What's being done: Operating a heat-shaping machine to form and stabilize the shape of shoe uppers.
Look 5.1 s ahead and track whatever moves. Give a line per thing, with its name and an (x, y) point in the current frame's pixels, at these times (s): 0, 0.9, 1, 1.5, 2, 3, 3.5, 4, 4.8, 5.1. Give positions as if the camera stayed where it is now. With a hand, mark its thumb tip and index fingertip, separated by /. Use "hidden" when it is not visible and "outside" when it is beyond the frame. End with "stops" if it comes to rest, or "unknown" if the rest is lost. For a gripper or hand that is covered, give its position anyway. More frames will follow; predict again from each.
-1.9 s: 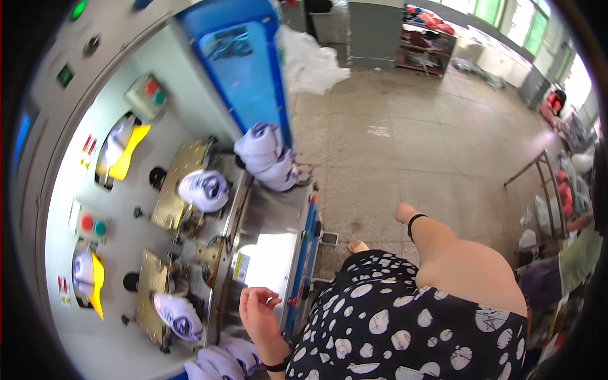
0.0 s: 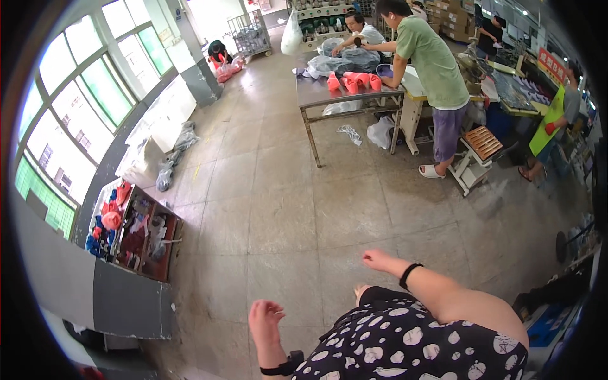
stack of unshaped lavender shoe uppers: (308, 72) (308, 72) (308, 72) (308, 72) (308, 72) (312, 71) (307, 67) (302, 61) (306, 58) (309, 71)
lavender shoe upper: hidden (300, 72) (300, 72) (300, 72) (300, 72) (305, 73) (303, 74) (292, 62) (305, 58) (311, 69)
left hand: (260, 303)/(265, 304) (246, 156)/(249, 159) (236, 151)/(239, 153) (248, 103)/(249, 105) (268, 90)/(270, 93) (302, 84)/(303, 87) (303, 81)/(305, 85) (294, 66)/(299, 68) (306, 63)/(309, 64) (310, 74)/(312, 75)
right hand: (363, 262)/(362, 260) (304, 168)/(306, 170) (301, 164)/(302, 165) (300, 113)/(301, 115) (316, 81)/(322, 72) (312, 77)/(315, 80) (307, 69)/(310, 69) (307, 64)/(308, 65) (301, 65)/(302, 62) (307, 86)/(314, 80)

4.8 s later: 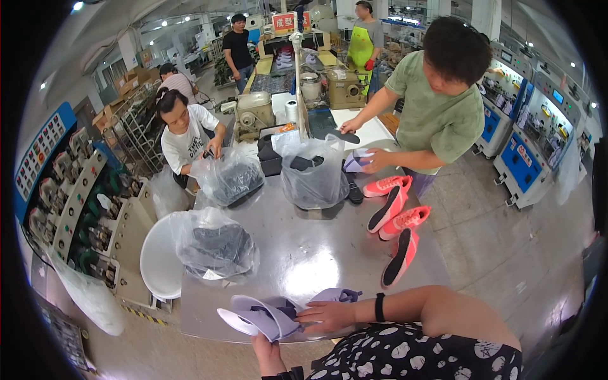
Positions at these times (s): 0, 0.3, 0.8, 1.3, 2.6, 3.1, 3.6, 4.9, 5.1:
stack of unshaped lavender shoe uppers: (299, 315) (311, 315) (307, 319) (431, 310) (515, 209) (524, 167) (495, 146) (538, 147) (538, 147)
lavender shoe upper: (247, 321) (269, 313) (271, 318) (410, 297) (504, 198) (515, 159) (485, 139) (533, 143) (533, 143)
left hand: (262, 323)/(261, 315) (280, 319)/(273, 316) (285, 325)/(290, 321) (422, 308)/(417, 297) (508, 204)/(509, 208) (521, 162)/(518, 165) (490, 143)/(490, 145) (514, 142)/(513, 145) (502, 162)/(499, 161)
right hand: (318, 329)/(305, 329) (349, 320)/(330, 305) (350, 318)/(344, 304) (442, 305)/(425, 306) (513, 303)/(512, 305) (533, 221)/(533, 223) (517, 172)/(516, 174) (520, 170)/(519, 172) (511, 180)/(511, 182)

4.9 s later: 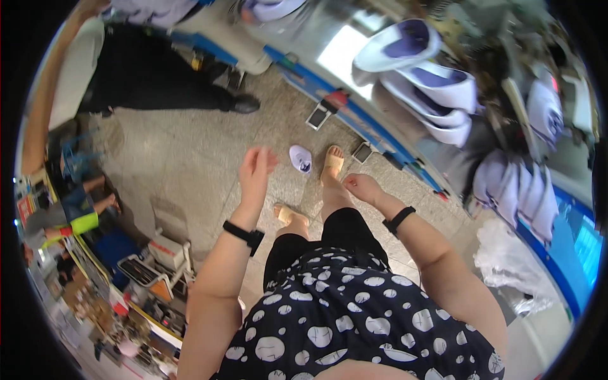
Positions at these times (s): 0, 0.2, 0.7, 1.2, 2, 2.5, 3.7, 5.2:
stack of shaped lavender shoe uppers: (515, 192) (515, 192) (515, 192) (515, 192) (515, 192) (517, 201) (461, 157) (154, 361)
lavender shoe upper: (300, 159) (300, 159) (300, 159) (289, 166) (382, 145) (556, 214) (387, 140) (168, 379)
left hand: (269, 152)/(273, 150) (269, 231)/(261, 222) (284, 267)/(277, 255) (282, 261)/(276, 250) (353, 192)/(368, 142) (556, 216)/(563, 189) (532, 145)/(516, 84) (147, 314)/(129, 299)
right hand: (345, 185)/(346, 183) (331, 183)/(334, 184) (315, 185)/(312, 182) (299, 187)/(299, 184) (393, 244)/(402, 236) (475, 203)/(472, 191) (491, 191)/(491, 181) (151, 333)/(149, 330)

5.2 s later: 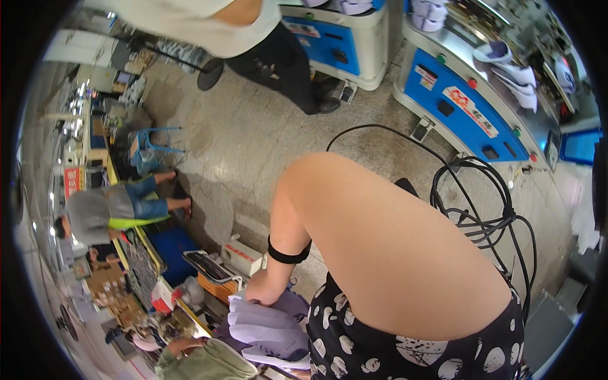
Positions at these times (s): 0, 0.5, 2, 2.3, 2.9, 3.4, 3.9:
stack of shaped lavender shoe uppers: (266, 323) (259, 362) outside outside (256, 378) (230, 369) (231, 364)
lavender shoe upper: (275, 355) (284, 379) outside outside outside (244, 379) (232, 376)
left hand: (322, 218)/(311, 185) (280, 356)/(263, 355) outside outside outside (252, 379)/(253, 374) (254, 373)/(254, 369)
right hand: (255, 294)/(252, 291) (266, 343)/(262, 343) (278, 379)/(276, 378) (269, 376)/(266, 375) (253, 370)/(249, 369) outside outside

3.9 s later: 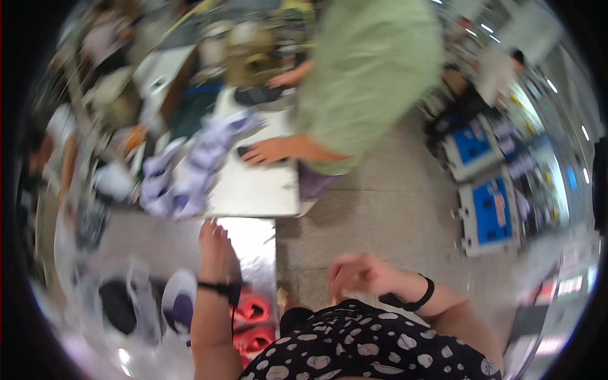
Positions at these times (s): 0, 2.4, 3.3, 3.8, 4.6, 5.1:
lavender shoe upper: hidden (553, 173) (552, 169) (540, 174) (534, 176) (532, 180)
left hand: (213, 219)/(217, 216) (509, 150)/(509, 149) (521, 181)/(520, 181) stops
right hand: (344, 291)/(339, 297) (507, 184)/(503, 183) (548, 178)/(549, 177) (529, 180)/(531, 181) (526, 180)/(528, 182) (530, 193)/(531, 191)

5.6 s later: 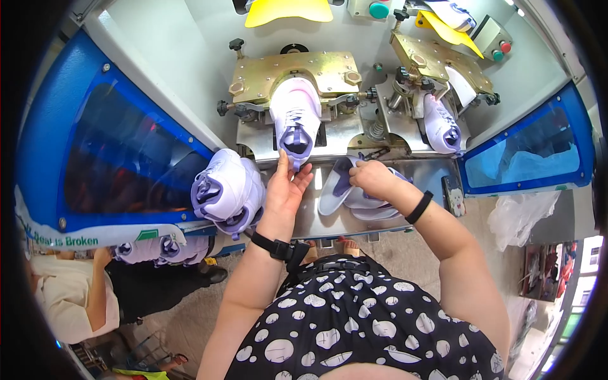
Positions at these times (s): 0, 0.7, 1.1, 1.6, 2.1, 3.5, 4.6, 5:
lavender shoe upper: (336, 185) (293, 135) (284, 18) outside outside hidden hidden hidden
lavender shoe upper: (441, 124) (441, 124) (441, 124) (441, 124) (438, 123) (229, 175) outside outside
stack of shaped lavender shoe uppers: (228, 190) (228, 190) (228, 190) (228, 190) (228, 190) (257, 204) outside outside
left hand: (281, 152)/(294, 155) (299, 176)/(303, 154) (266, 184)/(286, 161) (285, 213)/(297, 201) (320, 204)/(329, 205) (236, 199)/(208, 174) outside outside
right hand: (361, 185)/(358, 183) (363, 162)/(376, 132) (307, 53)/(304, 35) (358, 45)/(358, 31) (445, 130)/(458, 128) (264, 179)/(258, 190) outside outside

